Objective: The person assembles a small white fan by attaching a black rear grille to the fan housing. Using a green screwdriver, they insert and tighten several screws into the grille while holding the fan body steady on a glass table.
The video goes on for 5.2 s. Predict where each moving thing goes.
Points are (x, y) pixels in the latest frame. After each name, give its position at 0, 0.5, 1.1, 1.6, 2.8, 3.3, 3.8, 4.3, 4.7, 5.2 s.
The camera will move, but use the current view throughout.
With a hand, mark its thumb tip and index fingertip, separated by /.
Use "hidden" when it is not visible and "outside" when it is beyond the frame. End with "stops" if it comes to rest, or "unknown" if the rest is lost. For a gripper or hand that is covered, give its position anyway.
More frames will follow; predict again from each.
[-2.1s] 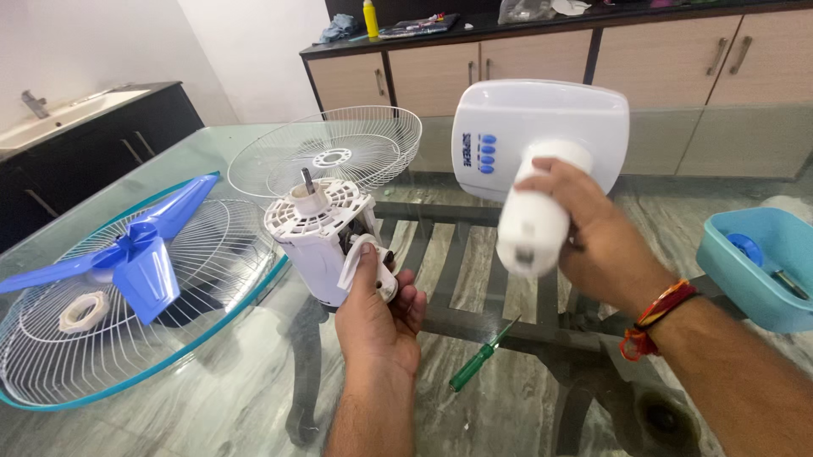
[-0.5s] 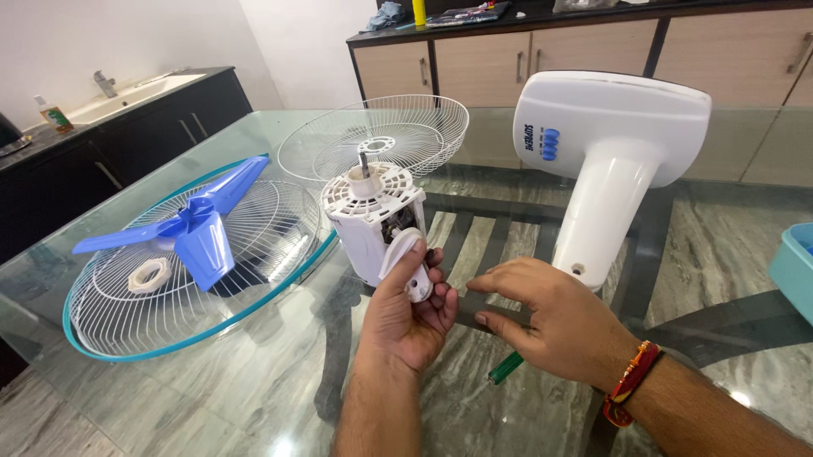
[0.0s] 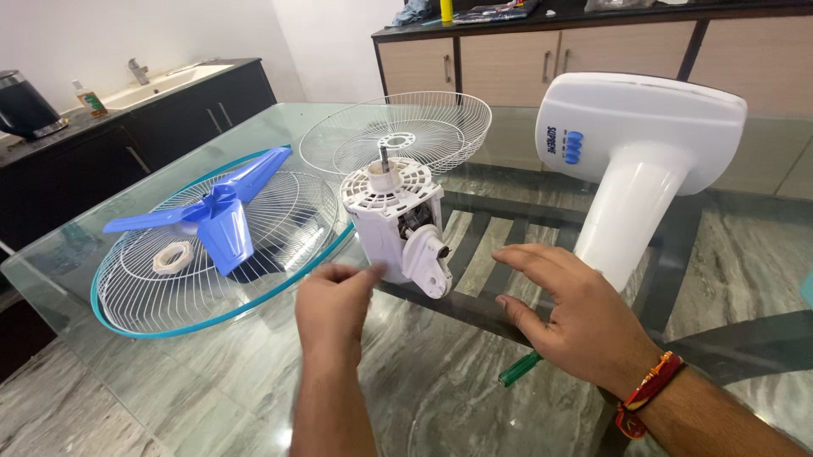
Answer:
white fan stand with black base plate: (638, 163) (638, 163) (638, 163) (620, 164) (578, 195) (582, 189) (582, 190) (580, 186) (535, 202) (568, 191)
white fan motor housing: (395, 221) (395, 221) (391, 219) (382, 210) (382, 210) (362, 208) (368, 193) (375, 185) stops
left hand: (381, 265)/(367, 276) (398, 253)/(397, 267) (440, 233)/(402, 256) (513, 275)/(498, 293) (434, 265)/(421, 279) (382, 251)/(336, 231) (369, 231)/(342, 206) (358, 238)/(301, 206) (517, 258)/(491, 226) (545, 306)/(529, 246)
right hand: (501, 306)/(495, 255) (496, 306)/(492, 259) (576, 249)/(585, 213) (588, 237)/(608, 194) (617, 229)/(656, 213) (621, 226)/(662, 213) (618, 230)/(665, 212) (612, 238)/(639, 199) (532, 270)/(577, 185) (593, 251)/(628, 206)

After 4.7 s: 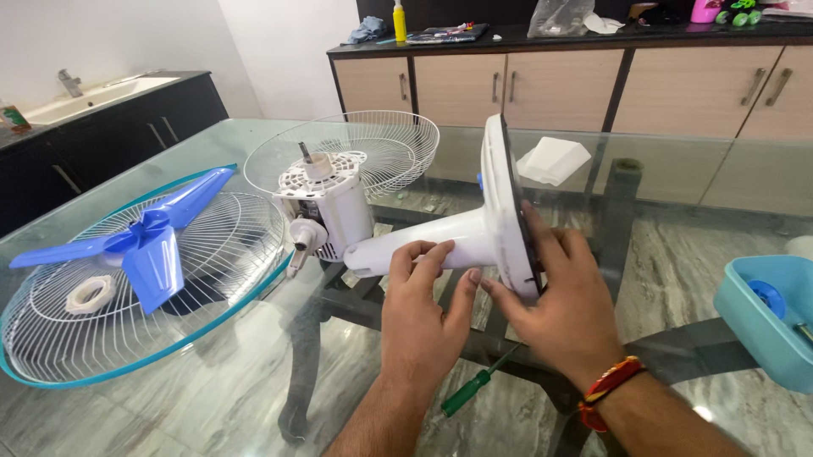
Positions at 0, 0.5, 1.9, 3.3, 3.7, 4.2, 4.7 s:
white fan stand with black base plate: (489, 222) (521, 209) (487, 212) (503, 225) stops
green screwdriver: (479, 381) (479, 381) (509, 340) (505, 254) (504, 277) (504, 278) (503, 263)
left hand: (475, 276)/(450, 244) (504, 321)/(487, 263) (455, 267)/(434, 241) (448, 253)/(431, 205) (452, 249)/(444, 214) stops
right hand: (491, 286)/(529, 203) (547, 265)/(576, 222) (508, 351)/(504, 343) (519, 265)/(513, 256) (505, 279)/(509, 269) (503, 278)/(506, 274) (489, 257)/(502, 255)

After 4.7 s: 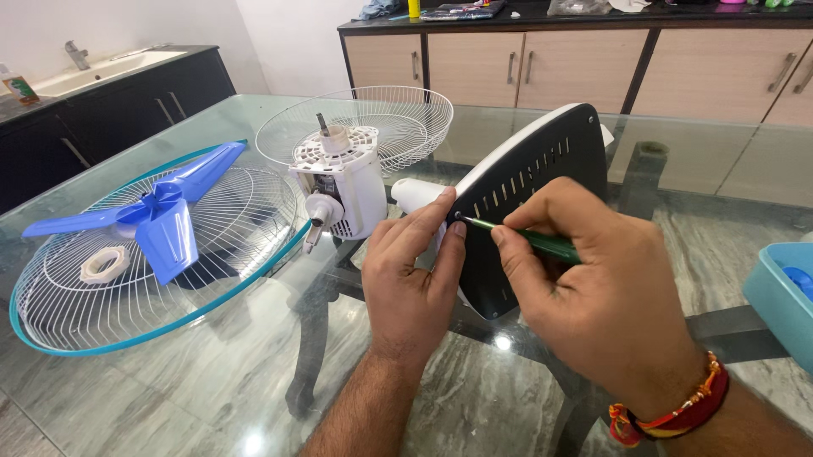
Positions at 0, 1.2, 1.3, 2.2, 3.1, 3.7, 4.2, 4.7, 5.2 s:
green screwdriver: (523, 237) (510, 239) (505, 251) (526, 237) (517, 249) (509, 232) (518, 227) (515, 238) (515, 237)
right hand: (503, 235)/(517, 233) (507, 234)/(519, 243) (496, 242)/(516, 229) (511, 232)/(519, 234) (494, 245)/(508, 250) (516, 223)/(506, 213) (514, 212)/(514, 222) (502, 234)/(508, 229) (513, 253)/(493, 229)

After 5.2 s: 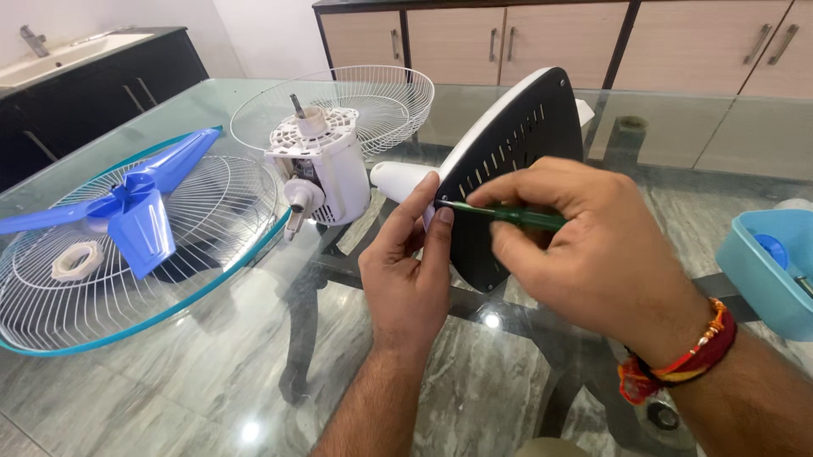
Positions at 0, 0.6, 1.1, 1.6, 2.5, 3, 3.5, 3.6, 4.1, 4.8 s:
right hand: (505, 232)/(483, 208) (512, 216)/(521, 222) (508, 219)/(517, 225) (502, 218)/(514, 226) (500, 227)/(500, 223) (496, 227)/(500, 232) (500, 223)/(484, 198) (502, 202)/(498, 182) (506, 229)/(494, 218) (503, 213)/(503, 202)

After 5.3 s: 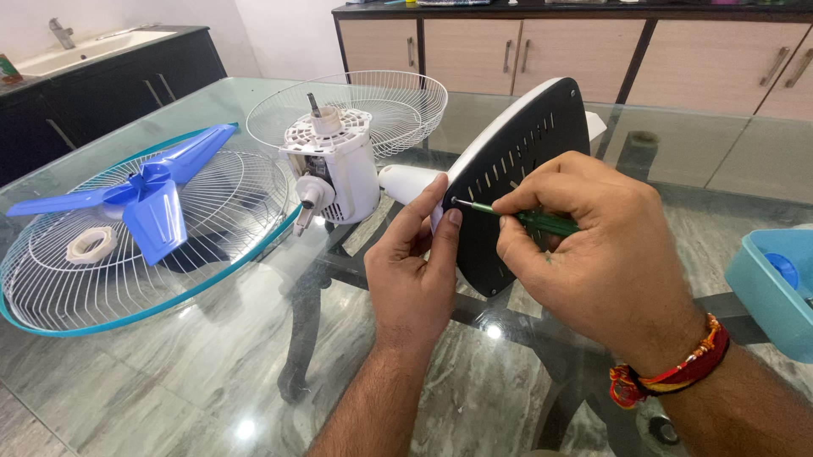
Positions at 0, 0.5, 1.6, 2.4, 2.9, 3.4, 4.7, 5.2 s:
left hand: (453, 217)/(443, 179) (456, 218)/(443, 179) (448, 215)/(440, 183) (448, 224)/(436, 178) (448, 235)/(435, 172) (447, 229)/(433, 171) (434, 203)/(435, 183) (434, 188)/(441, 179)
right hand: (508, 226)/(507, 209) (512, 221)/(519, 224) (508, 233)/(497, 227) (499, 205)/(504, 195) (511, 208)/(522, 190) (519, 206)/(519, 189) (510, 201)/(509, 200) (502, 217)/(504, 205)

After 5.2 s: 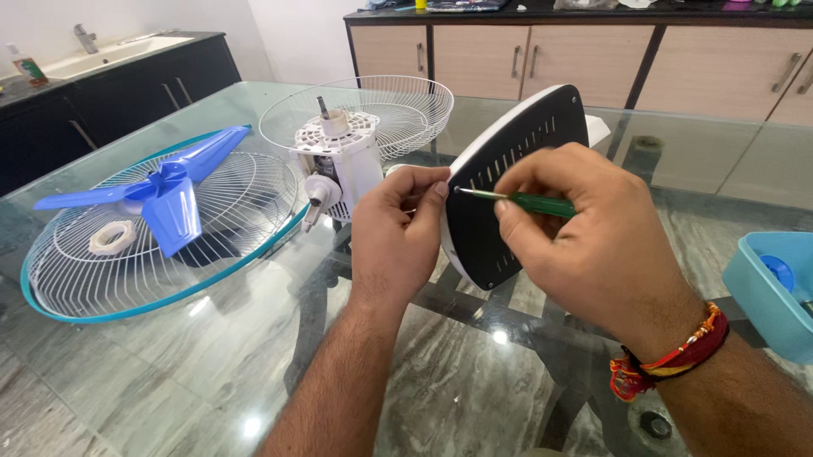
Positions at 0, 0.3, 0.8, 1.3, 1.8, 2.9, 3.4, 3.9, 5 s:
white fan stand with black base plate: (504, 182) (505, 180) (504, 183) (505, 184) (504, 185) (511, 190) (519, 177) (525, 173) (530, 175)
green screwdriver: (520, 201) (528, 197) (523, 196) (520, 201) (520, 203) (554, 279) (568, 272) (568, 272) hidden
left hand: (441, 185)/(449, 176) (434, 201)/(464, 176) (462, 209)/(454, 160) (456, 191)/(455, 179) (459, 192)/(455, 170) (464, 207)/(454, 169) (491, 227)/(453, 159) (494, 231)/(454, 155) (492, 231)/(474, 163)
right hand: (507, 214)/(509, 202) (515, 189)/(512, 180) (509, 205)/(513, 186) (517, 189)/(532, 168) (507, 207)/(518, 180) (558, 288)/(558, 276) (610, 192)/(600, 201) (515, 175)/(517, 167) (489, 193)/(494, 189)

